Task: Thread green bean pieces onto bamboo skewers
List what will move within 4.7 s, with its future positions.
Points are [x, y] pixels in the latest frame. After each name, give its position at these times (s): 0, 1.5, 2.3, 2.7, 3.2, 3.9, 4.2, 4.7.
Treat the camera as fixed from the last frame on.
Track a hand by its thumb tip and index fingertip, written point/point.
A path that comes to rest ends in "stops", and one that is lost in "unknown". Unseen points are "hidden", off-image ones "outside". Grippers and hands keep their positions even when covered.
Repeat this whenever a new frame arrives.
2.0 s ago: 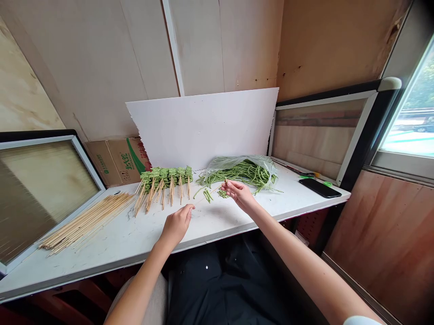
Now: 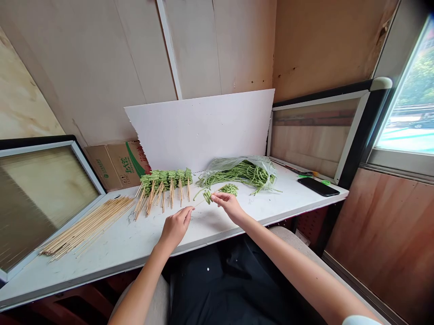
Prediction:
bamboo skewer with a few bean pieces: [207, 196] [201, 198] [202, 212] stops
left hand: [189, 212]/[194, 210] [186, 213]/[189, 212] [185, 218]/[189, 220] stops
right hand: [212, 197]/[211, 199] [228, 188]/[223, 191] [241, 181]/[233, 190] [235, 186]/[233, 194] [230, 190]/[229, 194] [237, 176]/[234, 172] [235, 170]/[230, 159] [236, 165]/[229, 152]

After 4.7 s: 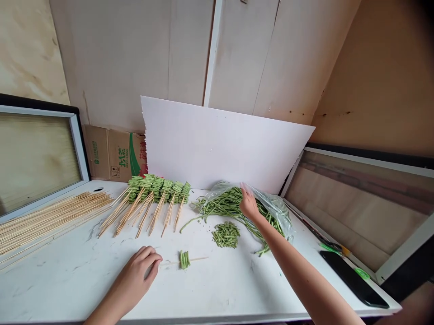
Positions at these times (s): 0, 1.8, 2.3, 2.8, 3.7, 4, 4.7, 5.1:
long green bean: hidden hidden hidden hidden hidden [243, 195] [244, 179] [251, 174]

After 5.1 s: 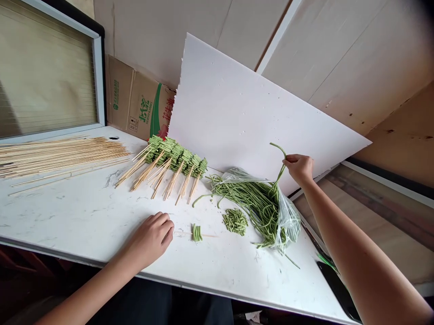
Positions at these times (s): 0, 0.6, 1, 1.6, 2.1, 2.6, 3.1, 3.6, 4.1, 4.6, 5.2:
long green bean: [281, 172] [295, 170] [302, 169] [291, 161] [296, 167] [292, 186] [268, 183] [267, 190] [274, 195] [274, 193] [278, 182]
clear plastic bag of long beans: [262, 205] [264, 203] [265, 203] [264, 204] [262, 205] [272, 210] [272, 218] [268, 215] [268, 213] [270, 213] [268, 210]
left hand: [170, 227]/[171, 235] [172, 228]/[172, 234] [172, 228]/[172, 234] [173, 228]/[172, 234] [221, 228]/[224, 227] [230, 185]/[238, 174] [269, 192]/[266, 196] [277, 180]/[270, 191] [280, 182]/[276, 192] [276, 177]/[274, 187] [278, 164]/[279, 173]
right hand: [283, 160]/[285, 158] [305, 157]/[308, 154] [314, 151]/[321, 147] [300, 137]/[303, 133] [311, 148]/[314, 144] [294, 169]/[293, 167] [272, 179]/[268, 174] [263, 221]/[273, 196] [269, 219]/[275, 197] [272, 207]/[275, 195] [277, 204]/[280, 195]

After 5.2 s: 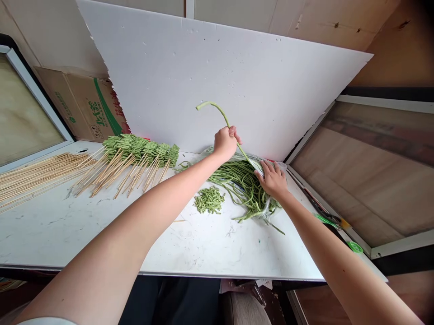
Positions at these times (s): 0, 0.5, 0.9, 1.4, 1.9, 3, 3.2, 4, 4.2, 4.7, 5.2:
long green bean: [239, 146] [159, 62] [158, 95] [193, 167] [193, 165] [186, 150] [168, 131] [70, 180] [50, 203] [44, 237] [49, 238]
clear plastic bag of long beans: [247, 181] [243, 178] [240, 178] [241, 174] [242, 175] [237, 170] [235, 171] [245, 176] stops
left hand: [233, 125]/[237, 135] [149, 48]/[166, 64] [177, 85]/[176, 103] [202, 181]/[203, 166] [200, 175]/[201, 166] [198, 146]/[194, 147] [182, 121]/[180, 124] [107, 168]/[106, 169] [117, 196]/[117, 196] [154, 225]/[160, 217] [161, 226]/[163, 227]
right hand: [257, 172]/[261, 161] [266, 174]/[266, 164] [242, 179]/[246, 159] [233, 190]/[233, 166] [237, 183]/[232, 165] [242, 175]/[244, 155] [244, 164]/[247, 147] [192, 180]/[170, 179] [154, 214]/[163, 201] [159, 233]/[160, 222] [161, 235]/[167, 226]

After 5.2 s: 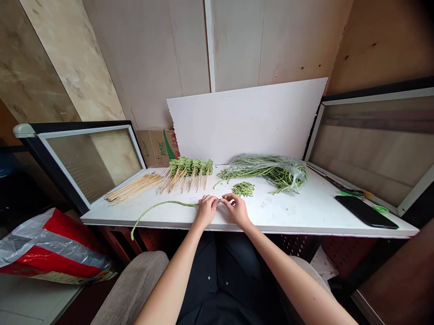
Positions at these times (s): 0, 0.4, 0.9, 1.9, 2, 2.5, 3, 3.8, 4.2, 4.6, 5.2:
long green bean: [170, 201] [169, 201] [164, 203] [157, 204] [154, 207] [146, 212] [142, 217] [191, 222] [161, 250] [166, 253] [171, 249]
short green bean piece: hidden hidden hidden hidden hidden hidden hidden [210, 214] [228, 210] stops
left hand: [218, 200]/[219, 203] [217, 201]/[219, 201] [215, 203]/[221, 204] [203, 207]/[209, 202] [202, 205]/[211, 200] [196, 218]/[200, 208] [198, 218]/[201, 217] [193, 220]/[199, 224] [181, 208]/[188, 206] [185, 211]/[193, 204] [198, 205]/[200, 205]
right hand: [222, 199]/[222, 198] [221, 201]/[221, 200] [223, 203]/[220, 203] [223, 205]/[224, 203] [229, 196]/[227, 195] [196, 221]/[196, 217] [201, 218]/[203, 217] [208, 212]/[210, 216] [232, 201]/[235, 205] [230, 195]/[230, 206] [202, 202]/[204, 202]

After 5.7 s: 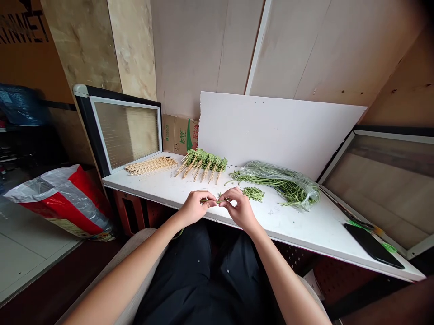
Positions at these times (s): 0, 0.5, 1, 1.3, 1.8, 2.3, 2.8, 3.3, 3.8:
short green bean piece: hidden hidden [251, 189] [245, 201] [239, 208] stops
short green bean piece: hidden hidden hidden hidden hidden hidden hidden [242, 192] [242, 205]
left hand: [217, 202]/[217, 204] [217, 203]/[219, 207] [214, 197]/[214, 204] [209, 194]/[213, 192] [210, 194]/[211, 189] [221, 207]/[220, 197] [218, 207]/[219, 209] [216, 203]/[215, 206] [216, 204]/[214, 206]
right hand: [219, 200]/[219, 202] [221, 204]/[222, 205] [248, 189]/[248, 189] [244, 197]/[246, 203] [243, 193]/[241, 204] [220, 204]/[219, 203] [220, 203]/[218, 206] [240, 192]/[239, 193] [242, 202]/[244, 206]

